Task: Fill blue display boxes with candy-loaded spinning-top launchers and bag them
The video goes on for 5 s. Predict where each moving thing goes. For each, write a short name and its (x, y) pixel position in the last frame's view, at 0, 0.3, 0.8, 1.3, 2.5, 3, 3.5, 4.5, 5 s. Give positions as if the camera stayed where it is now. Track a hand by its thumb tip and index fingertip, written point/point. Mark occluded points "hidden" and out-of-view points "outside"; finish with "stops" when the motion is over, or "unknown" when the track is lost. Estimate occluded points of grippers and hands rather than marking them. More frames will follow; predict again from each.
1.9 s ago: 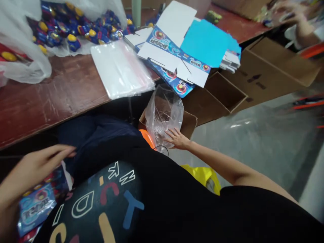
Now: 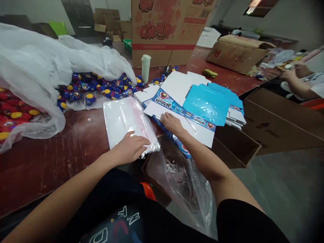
blue and white folding display box: (187, 108) (188, 103) (184, 105) (187, 104) hidden hidden outside outside outside
left hand: (146, 147)/(150, 145) (126, 133)/(131, 133) (117, 132)/(122, 133) (121, 134)/(126, 135) (130, 112)/(140, 88) unknown
right hand: (160, 120)/(161, 116) (161, 112)/(163, 112) (145, 110)/(149, 108) (147, 99)/(160, 99) unknown

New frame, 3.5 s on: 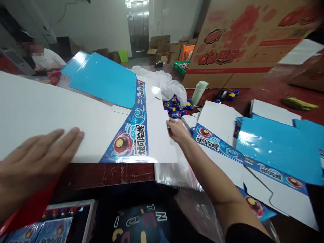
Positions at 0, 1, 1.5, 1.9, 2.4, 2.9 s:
blue and white folding display box: (101, 115) (114, 104) (100, 164) (112, 162) (111, 161) (108, 168)
left hand: (65, 153)/(83, 139) (30, 84)/(16, 88) (71, 130)/(75, 135) (98, 149)/(89, 126) (91, 145)/(89, 129) outside/(61, 241)
right hand: (162, 115)/(161, 121) (163, 116)/(161, 113) (119, 140)/(122, 138) (107, 165)/(111, 167) (132, 150)/(129, 129) (132, 158)/(122, 147)

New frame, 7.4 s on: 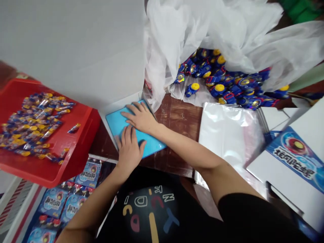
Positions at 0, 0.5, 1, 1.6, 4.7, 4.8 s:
blue and white folding display box: (127, 115) (119, 120) (126, 113) stops
red spinning-top launcher: hidden hidden (149, 77) (119, 134) (106, 112) (106, 112)
left hand: (142, 141)/(134, 129) (132, 144)/(123, 132) (73, 126)/(75, 124) (102, 146)/(108, 141) (81, 120)/(80, 119) (89, 120)/(88, 121)
right hand: (129, 123)/(124, 118) (135, 85)/(133, 85) (141, 81)/(140, 73) (112, 141)/(111, 131) unknown

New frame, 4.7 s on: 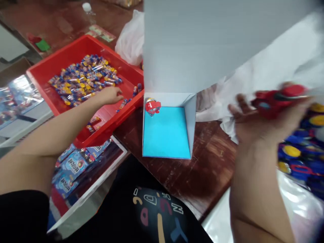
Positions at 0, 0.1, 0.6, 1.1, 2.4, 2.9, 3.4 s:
red spinning-top launcher: hidden (232, 112) (184, 146) (179, 154) (162, 162) (187, 146) (197, 127)
candy tube: hidden (125, 100) (155, 138) (150, 148) (149, 162) (172, 150) (178, 125)
left hand: (123, 98)/(121, 96) (128, 102)/(125, 101) (151, 140)/(147, 136) (155, 154)/(158, 150) unknown

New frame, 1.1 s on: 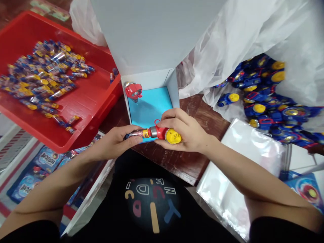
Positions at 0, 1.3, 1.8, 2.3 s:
red spinning-top launcher: (166, 133) (152, 145) (173, 124) (179, 102)
candy tube: (138, 134) (138, 148) (158, 131) (160, 104)
right hand: (156, 143)/(158, 128) (147, 155)/(141, 140) (167, 137)/(170, 121) (175, 112)/(174, 91)

